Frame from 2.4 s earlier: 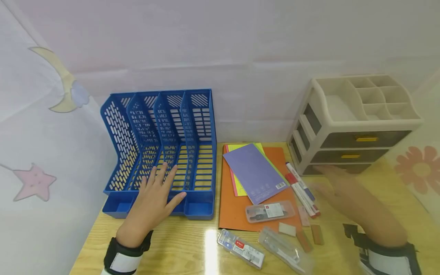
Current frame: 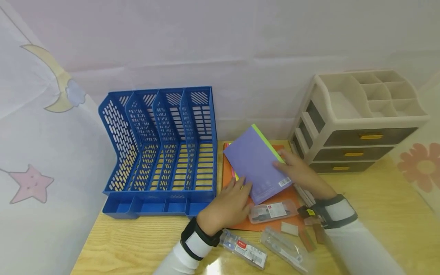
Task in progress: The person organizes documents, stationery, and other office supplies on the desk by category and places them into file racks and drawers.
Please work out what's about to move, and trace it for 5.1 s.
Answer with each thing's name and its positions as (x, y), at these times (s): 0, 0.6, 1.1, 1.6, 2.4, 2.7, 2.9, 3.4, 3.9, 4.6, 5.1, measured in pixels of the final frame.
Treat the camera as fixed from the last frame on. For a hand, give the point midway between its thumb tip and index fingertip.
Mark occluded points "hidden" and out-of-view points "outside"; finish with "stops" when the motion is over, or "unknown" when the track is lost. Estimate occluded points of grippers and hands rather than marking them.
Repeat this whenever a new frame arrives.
purple notebook with green spine: (258, 164) (265, 151) (257, 153) (231, 154) (208, 147) (175, 144) (168, 143) (186, 130) (195, 128) (205, 127) (208, 136)
left hand: (256, 194) (236, 155) (236, 158) (230, 158) (202, 154) (170, 153) (164, 152) (185, 132) (195, 122) (208, 123) (214, 125)
right hand: (278, 161) (298, 157) (291, 162) (259, 178) (264, 176) (289, 159) (293, 155) (304, 164) (300, 173) stops

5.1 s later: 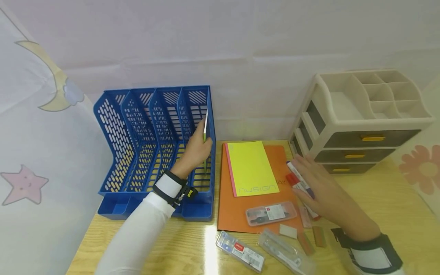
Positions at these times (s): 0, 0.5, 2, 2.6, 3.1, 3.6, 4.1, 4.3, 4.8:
yellow notebook with pink spine: (251, 168) (251, 168) (251, 168) (251, 168) (251, 168) (253, 169) (255, 170) (255, 173) (257, 177)
left hand: (212, 125) (216, 131) (215, 129) (222, 151) (253, 175) (246, 176) (241, 173) (240, 174) (246, 176)
right hand: (298, 177) (297, 177) (286, 181) (273, 192) (274, 196) (277, 193) (277, 186) (281, 183) (283, 182)

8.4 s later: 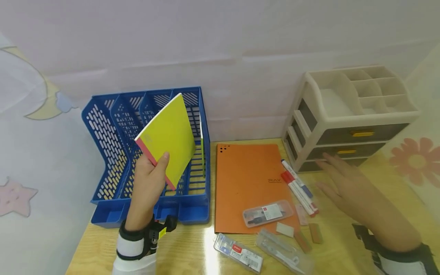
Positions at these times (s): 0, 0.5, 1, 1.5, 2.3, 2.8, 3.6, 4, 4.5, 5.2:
yellow notebook with pink spine: (168, 139) (181, 135) (190, 133) (197, 139) stops
left hand: (171, 148) (184, 137) (193, 132) (202, 140) (206, 142) (205, 142) (198, 157) (231, 178) (242, 186) (237, 187)
right hand: (322, 172) (313, 174) (314, 173) (311, 173) (307, 174) (303, 183) (294, 186) (278, 201) stops

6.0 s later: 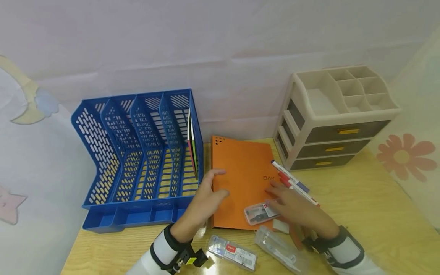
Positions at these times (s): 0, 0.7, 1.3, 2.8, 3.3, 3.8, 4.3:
orange folder: (246, 183) (246, 179) (239, 165) (247, 151) (240, 155) (217, 141) (165, 133)
clear plastic compass case with white label: (263, 212) (266, 211) (266, 207) (270, 204) stops
left hand: (231, 181) (224, 175) (217, 167) (206, 159) (216, 173) (196, 164) (150, 159)
right hand: (270, 196) (270, 194) (274, 182) (294, 161) (291, 166) (292, 162) (287, 162)

